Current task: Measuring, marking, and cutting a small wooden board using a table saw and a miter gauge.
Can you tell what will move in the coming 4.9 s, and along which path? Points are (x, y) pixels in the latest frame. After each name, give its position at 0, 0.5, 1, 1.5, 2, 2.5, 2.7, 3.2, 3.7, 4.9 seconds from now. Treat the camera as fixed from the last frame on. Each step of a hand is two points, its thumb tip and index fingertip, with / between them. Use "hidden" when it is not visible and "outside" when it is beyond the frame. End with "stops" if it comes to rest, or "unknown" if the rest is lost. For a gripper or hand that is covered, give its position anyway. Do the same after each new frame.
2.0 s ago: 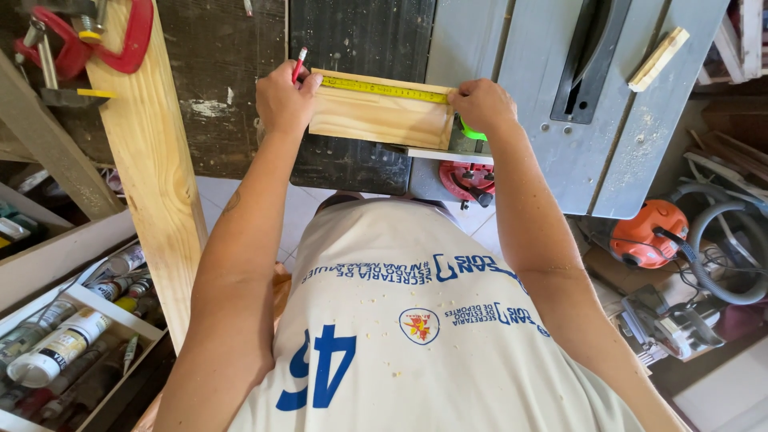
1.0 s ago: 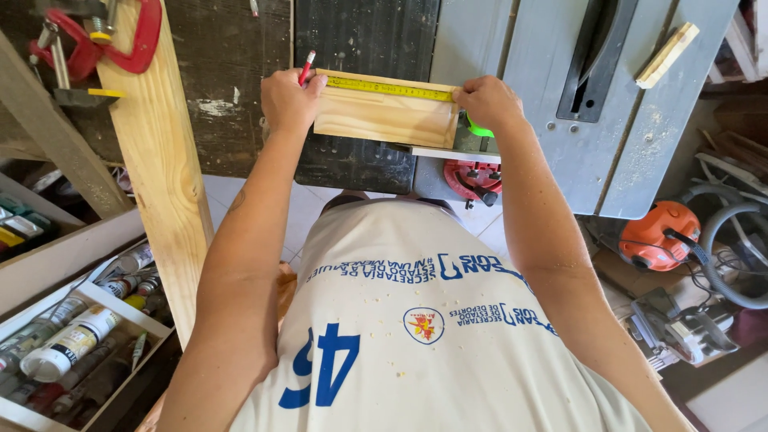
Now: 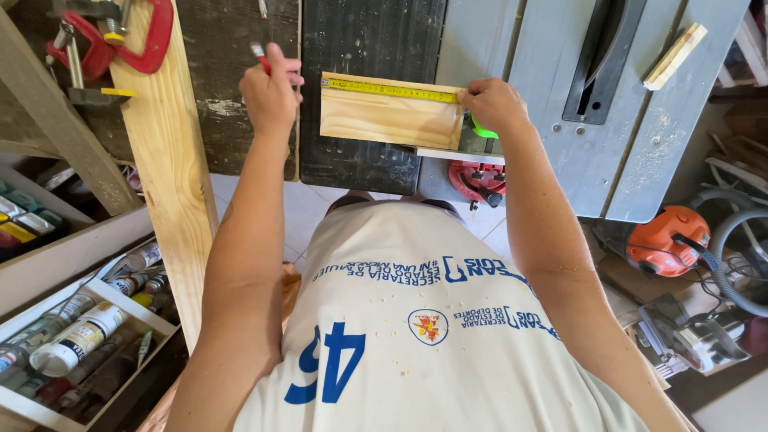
green tape measure: (484, 128) (481, 127) (480, 129) (480, 133) (481, 139) (479, 135) (479, 135) (479, 132) (479, 133) (482, 151)
red pencil: (264, 64) (349, 83) (405, 84) (395, 94) (360, 101) (353, 93) (352, 93) (397, 91) (418, 88) (387, 116)
left hand: (272, 48)/(300, 64) (371, 79)/(379, 80) (425, 90)/(428, 90) (410, 93)/(415, 87) (370, 103)/(373, 96) (361, 95)/(367, 87) (361, 95)/(365, 88) (416, 89)/(420, 88) (433, 93)/(437, 94) (395, 122)/(400, 115)
right hand: (462, 90)/(463, 107) (460, 90)/(462, 106) (460, 91)/(462, 106) (461, 95)/(463, 108) (457, 104)/(461, 114) (459, 98)/(461, 107) (460, 96)/(461, 105) (460, 94)/(460, 106) (461, 96)/(462, 111) (454, 127)/(459, 132)

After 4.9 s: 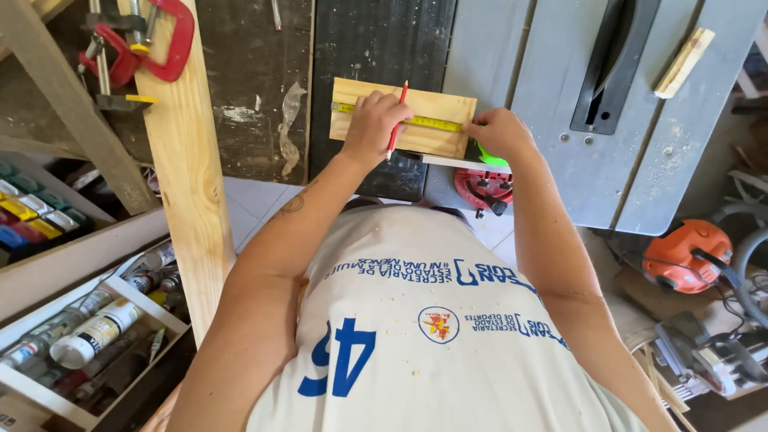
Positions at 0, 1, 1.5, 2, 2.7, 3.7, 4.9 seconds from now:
small pine board: (403, 119) (402, 118) (404, 117) (403, 102) (401, 104) (403, 105) (395, 104)
green tape measure: (491, 156) (491, 161) (489, 159) (491, 148) (489, 148) (493, 158) (267, 99)
red pencil: (397, 120) (425, 118) (409, 120) (407, 113) (426, 112) (410, 104) (245, 107)
left hand: (405, 126)/(409, 119) (442, 125)/(447, 120) (414, 150)/(425, 117) (438, 107)/(446, 103) (443, 116)/(445, 113) (434, 107)/(434, 99) (376, 139)/(379, 83)
right hand: (463, 131)/(468, 137) (458, 135)/(465, 140) (463, 126)/(468, 131) (462, 122)/(468, 125) (462, 125)/(467, 126) (461, 129)/(471, 130) (410, 171)/(410, 175)

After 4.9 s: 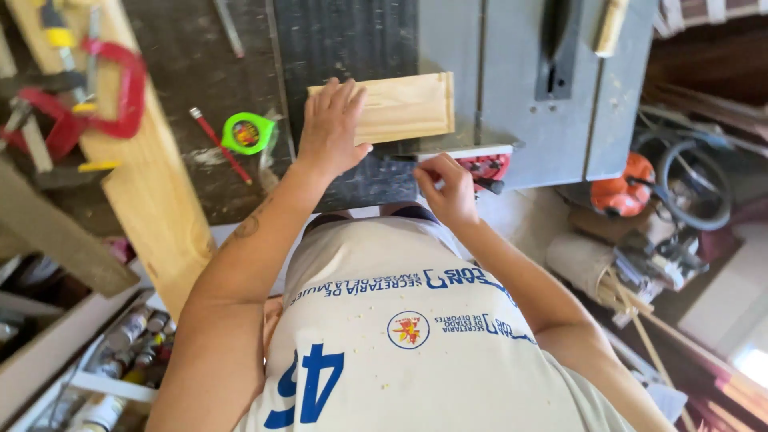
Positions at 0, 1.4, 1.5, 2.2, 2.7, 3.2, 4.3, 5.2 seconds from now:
small pine board: (382, 110) (517, 115) (515, 115) (519, 112) (516, 106) (516, 105) (517, 96) (513, 84)
red miter gauge: (478, 170) (484, 172) (484, 172) (488, 173) (481, 164) (482, 163) (483, 153) (482, 144)
left hand: (368, 149)/(363, 94) (503, 163)/(511, 106) (504, 160)/(514, 105) (502, 163)/(518, 106) (501, 153)/(513, 98) (507, 155)/(517, 98) (509, 146)/(518, 86) (509, 135)/(514, 75)
right hand: (419, 172)/(419, 177) (474, 194)/(490, 171) (477, 193)/(491, 171) (473, 203)/(490, 171) (465, 200)/(485, 163) (467, 195)/(485, 160) (469, 182)/(483, 148) (469, 172)/(481, 137)

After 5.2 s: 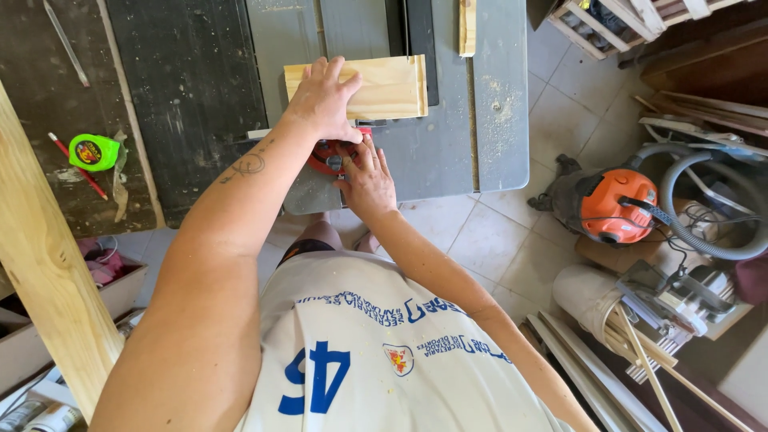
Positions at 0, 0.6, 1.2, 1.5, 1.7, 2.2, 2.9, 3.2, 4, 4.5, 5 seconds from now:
small pine board: (356, 90) (354, 82) (351, 71) (352, 64) (351, 60) (349, 48) (338, 33) (337, 32) (327, 38) (331, 38) (321, 83)
red miter gauge: (337, 152) (335, 146) (335, 137) (337, 130) (336, 126) (334, 117) (332, 103) (333, 101) (327, 103) (330, 104) (342, 167)
narrow pine offcut: hidden hidden hidden hidden hidden hidden (411, 28) (411, 28) (411, 28) outside (496, 23)
left hand: (364, 142)/(358, 81) (360, 134)/(356, 70) (359, 126)/(354, 59) (357, 118)/(354, 52) (358, 113)/(354, 46) (356, 102)/(352, 34) (355, 87)/(347, 21) (354, 87)/(349, 21) (346, 89)/(332, 29) (345, 91)/(333, 32) (301, 67)/(308, 61)
right hand: (337, 183)/(338, 146) (335, 175)/(338, 144) (334, 165)/(338, 137) (333, 160)/(339, 133) (333, 156)/(340, 132) (331, 146)/(337, 121) (329, 133)/(335, 107) (334, 139)/(336, 112) (426, 72)/outside (492, 31)/outside (458, 101)/(464, 87)

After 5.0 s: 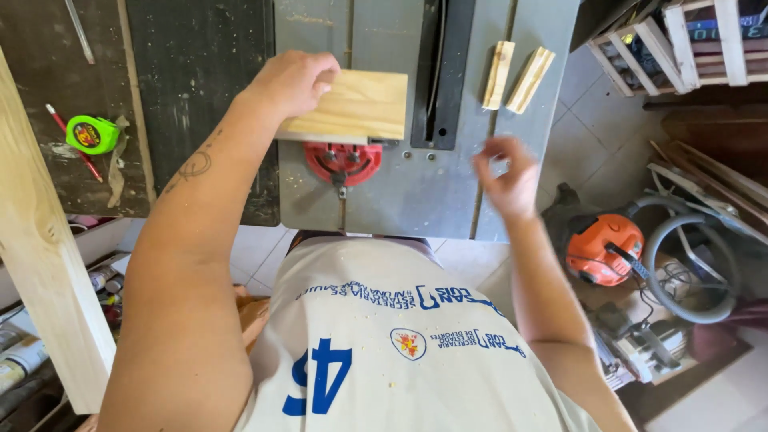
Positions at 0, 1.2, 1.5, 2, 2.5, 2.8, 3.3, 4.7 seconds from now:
small pine board: (342, 104) (341, 148) (342, 154) (363, 228) (370, 189) (378, 180) (342, 187) (364, 119)
red miter gauge: (343, 161) (343, 161) (343, 161) (343, 161) (343, 161) (343, 161) (343, 161) (347, 177)
left hand: (324, 86)/(333, 79) (271, 141)/(262, 99) (262, 150)/(254, 112) (318, 193)/(334, 180) (305, 191)/(343, 236) (334, 227)/(335, 202) (318, 221)/(312, 151) (346, 171)/(370, 102)
right hand: (475, 158)/(483, 146) (405, 203)/(416, 193) (417, 205)/(429, 189) (354, 271)/(385, 191) (380, 208)/(387, 201) (366, 228)/(393, 179) (376, 200)/(371, 188) (336, 196)/(347, 175)

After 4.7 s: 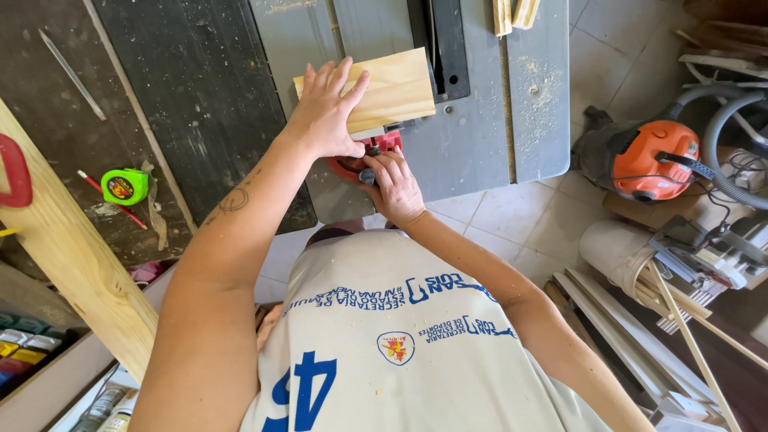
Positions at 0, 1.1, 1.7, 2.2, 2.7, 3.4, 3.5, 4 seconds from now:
small pine board: (366, 94) (366, 62) (359, 36) (360, 39) (366, 60) (362, 44) (362, 43) (358, 28)
red miter gauge: (366, 158) (358, 128) (353, 108) (354, 110) (359, 129) (354, 114) (354, 113) (350, 99)
left hand: (363, 153)/(367, 74) (363, 125)/(369, 43) (358, 103)/(363, 16) (360, 110)/(365, 21) (363, 125)/(369, 43) (358, 108)/(365, 25) (359, 105)/(364, 22) (354, 92)/(360, 7)
right hand: (360, 181)/(365, 156) (353, 156)/(360, 133) (350, 137)/(357, 113) (352, 141)/(360, 118) (354, 158)/(361, 136) (349, 144)/(358, 122) (349, 143)/(358, 120) (346, 131)/(355, 107)

